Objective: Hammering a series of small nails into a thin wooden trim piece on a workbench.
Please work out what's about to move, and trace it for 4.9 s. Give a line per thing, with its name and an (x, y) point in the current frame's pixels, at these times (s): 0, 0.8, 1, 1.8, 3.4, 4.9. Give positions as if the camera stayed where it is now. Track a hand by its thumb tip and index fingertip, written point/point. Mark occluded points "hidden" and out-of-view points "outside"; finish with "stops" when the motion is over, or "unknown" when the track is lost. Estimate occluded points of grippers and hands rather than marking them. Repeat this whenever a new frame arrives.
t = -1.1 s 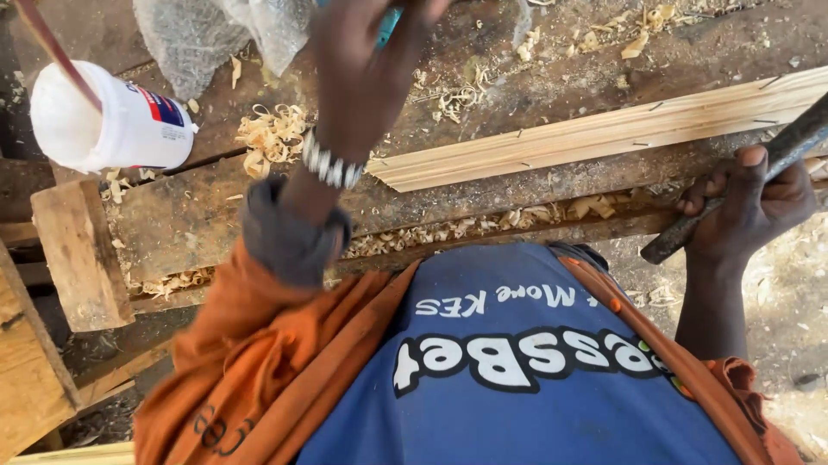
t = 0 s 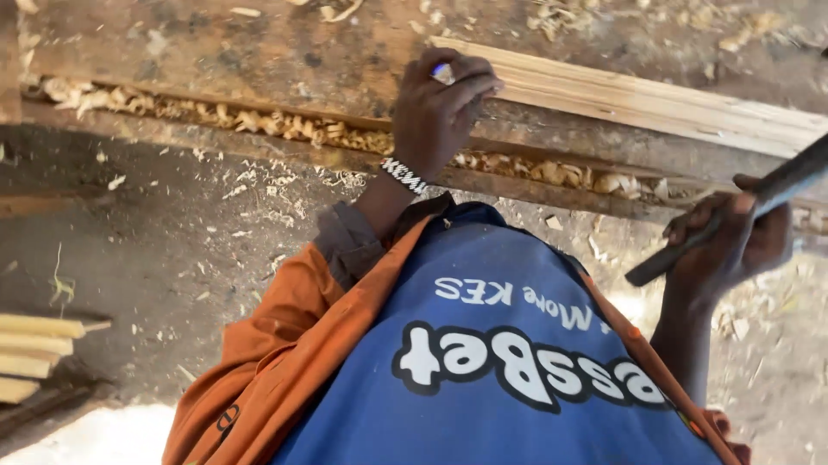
thin pale wooden trim piece: (660, 103) (677, 104) (678, 101) (687, 99) (516, 94) (272, 76)
green-headed claw hammer: (770, 191) (570, 138) (559, 134) (581, 119) outside hidden
left hand: (485, 90)/(494, 71) (478, 88)/(493, 75) (480, 87)/(494, 72) (488, 84)/(491, 72) (239, 21)/(229, 24) outside
right hand: (746, 194)/(739, 179) (575, 215)/(594, 176) (572, 202)/(587, 167) (585, 193)/(604, 158) outside (448, 106)/(465, 75)

